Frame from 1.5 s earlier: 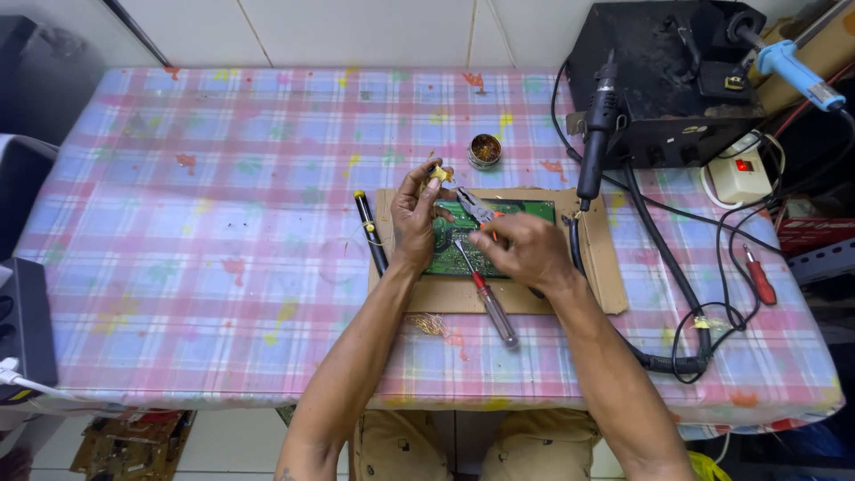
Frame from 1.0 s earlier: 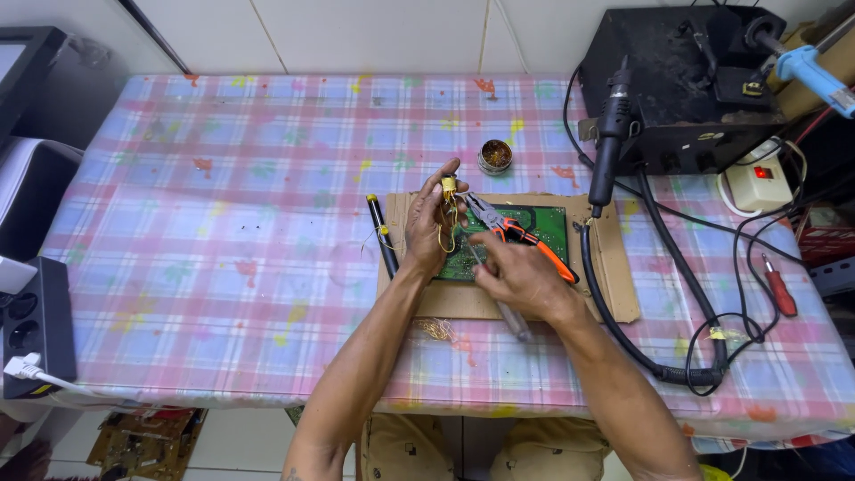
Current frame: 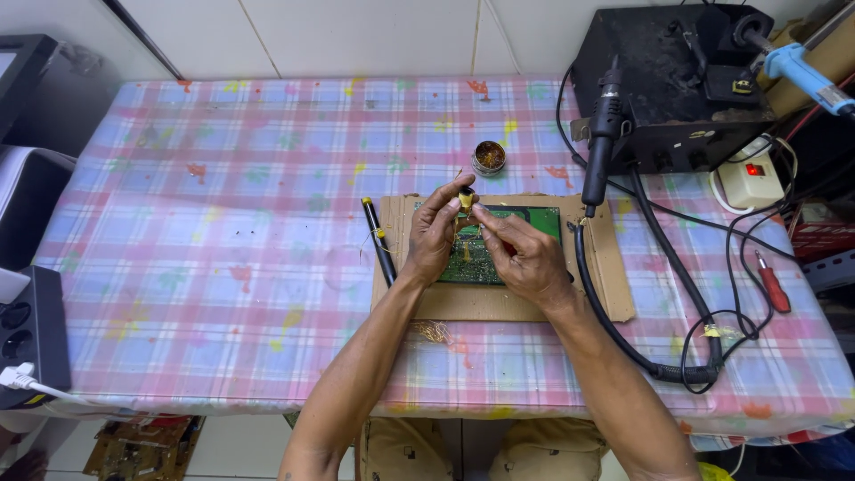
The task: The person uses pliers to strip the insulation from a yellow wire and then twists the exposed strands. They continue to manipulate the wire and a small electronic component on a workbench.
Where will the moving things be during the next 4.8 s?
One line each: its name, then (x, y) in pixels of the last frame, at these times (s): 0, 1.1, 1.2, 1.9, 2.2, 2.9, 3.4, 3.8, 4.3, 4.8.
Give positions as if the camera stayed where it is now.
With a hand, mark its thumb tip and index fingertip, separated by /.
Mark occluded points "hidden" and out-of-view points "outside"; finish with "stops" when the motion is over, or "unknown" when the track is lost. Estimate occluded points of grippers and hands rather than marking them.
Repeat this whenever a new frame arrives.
left hand: (457, 198)/(468, 173) (471, 206)/(473, 184) (472, 207)/(473, 185) (464, 203)/(462, 172) (463, 201)/(472, 178) (448, 190)/(477, 198) stops
right hand: (485, 230)/(471, 208) (490, 222)/(473, 193) (489, 225)/(474, 198) (492, 226)/(484, 195) (496, 223)/(504, 188) (481, 234)/(465, 220) (487, 243)/(470, 228) (482, 236)/(468, 217) stops

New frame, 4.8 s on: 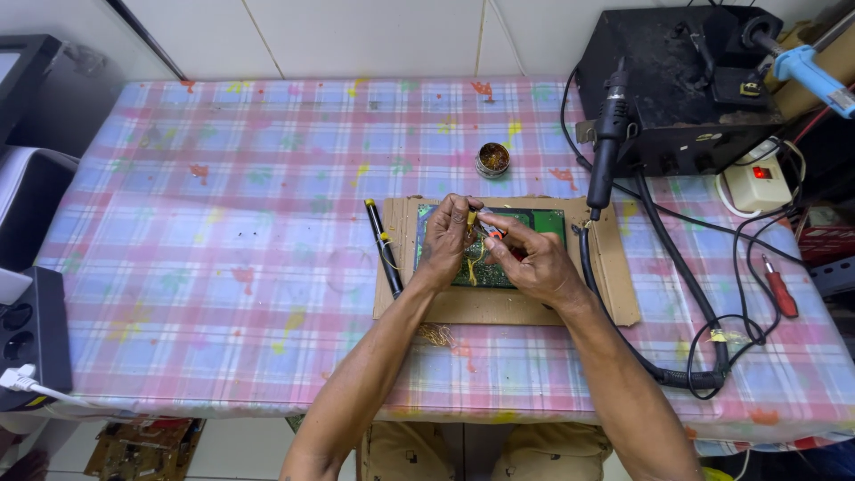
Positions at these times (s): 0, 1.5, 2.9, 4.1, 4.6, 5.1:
small yellow-taped coil with copper wire: (470, 218) (474, 209) (470, 207) (479, 205) (482, 207) (487, 209)
left hand: (461, 200)/(479, 207) (467, 208)/(476, 195) (459, 213)/(477, 187) (475, 214)/(478, 191) (478, 212)/(483, 190) (476, 215)/(491, 195)
right hand: (489, 243)/(476, 215) (493, 232)/(492, 229) (501, 231)/(496, 199) (505, 225)/(496, 224) (506, 226)/(495, 226) (501, 225)/(498, 248)

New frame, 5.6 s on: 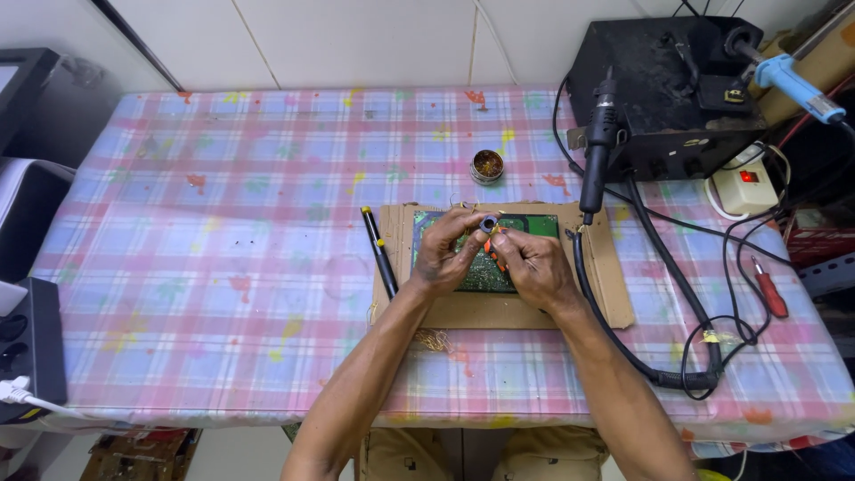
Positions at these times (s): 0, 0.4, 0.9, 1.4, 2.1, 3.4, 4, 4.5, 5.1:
small yellow-taped coil with copper wire: (489, 224) (490, 222) (479, 212) (472, 207) (476, 217) (494, 224) (498, 223) (511, 222) (493, 220)
left hand: (479, 229)/(491, 209) (482, 232)/(488, 215) (479, 219)/(481, 207) (460, 204)/(478, 195) (479, 212)/(487, 228) (490, 231)/(490, 214) (491, 232)/(491, 214) (500, 239)/(501, 219) (479, 226)/(485, 203)
right hand: (500, 230)/(503, 266) (498, 235)/(516, 259) (509, 223)/(521, 236) (511, 233)/(511, 204) (484, 236)/(481, 229) (505, 228)/(508, 226) (504, 227)/(499, 223) (526, 213)/(518, 214) (489, 235)/(492, 223)

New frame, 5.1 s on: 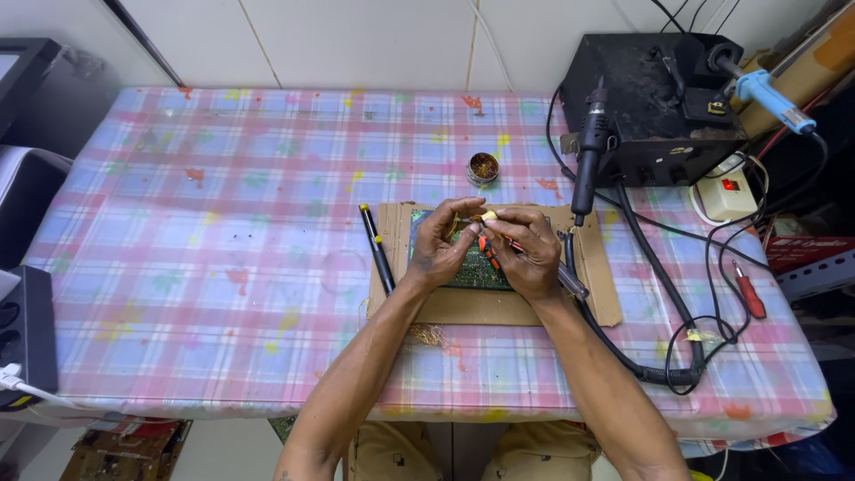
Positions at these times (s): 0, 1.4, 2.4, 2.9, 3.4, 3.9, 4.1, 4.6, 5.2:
small yellow-taped coil with copper wire: (489, 216) (437, 242) (471, 210) (481, 219) (481, 219) (483, 218) (486, 218) (486, 217) (495, 230)
left hand: (476, 222)/(481, 200) (437, 248)/(426, 233) (456, 206)/(465, 209) (467, 213)/(473, 207) (477, 222)/(474, 212) (484, 228)/(477, 213) (477, 223)/(478, 214) (481, 218)/(485, 206) (485, 234)/(495, 220)
right hand: (484, 230)/(488, 219) (441, 240)/(438, 237) (506, 216)/(492, 206) (481, 226)/(486, 203) (486, 225)/(482, 209) (488, 220)/(490, 217) (493, 220)/(494, 217) (502, 215)/(498, 216) (514, 211)/(506, 212)

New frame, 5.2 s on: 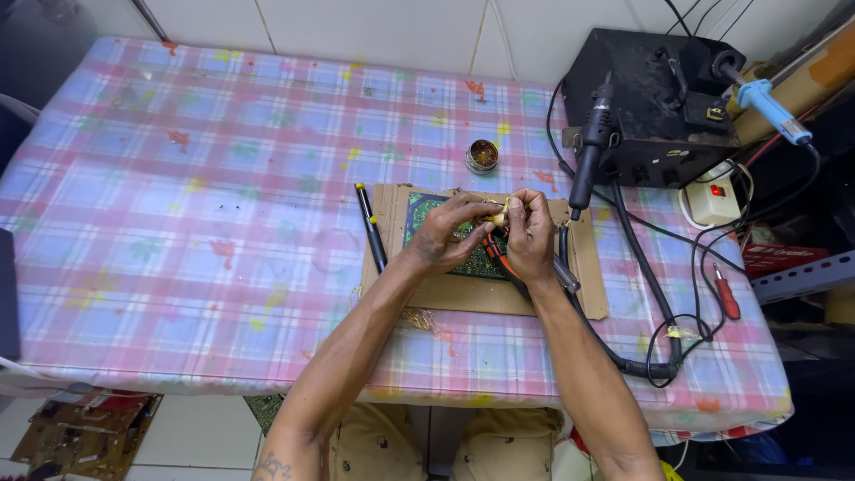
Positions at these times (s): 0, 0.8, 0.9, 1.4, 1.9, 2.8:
small yellow-taped coil with copper wire: (498, 218) (493, 214) stops
left hand: (491, 220)/(503, 207) (486, 216)/(493, 200) (488, 216)/(494, 199) (477, 208)/(486, 193) (481, 208)/(484, 181) (478, 196)/(470, 210)
right hand: (517, 200)/(508, 201) (501, 201)/(493, 192) (499, 203)/(492, 194) (497, 203)/(493, 191) (502, 203)/(499, 195) (496, 208)/(493, 201)

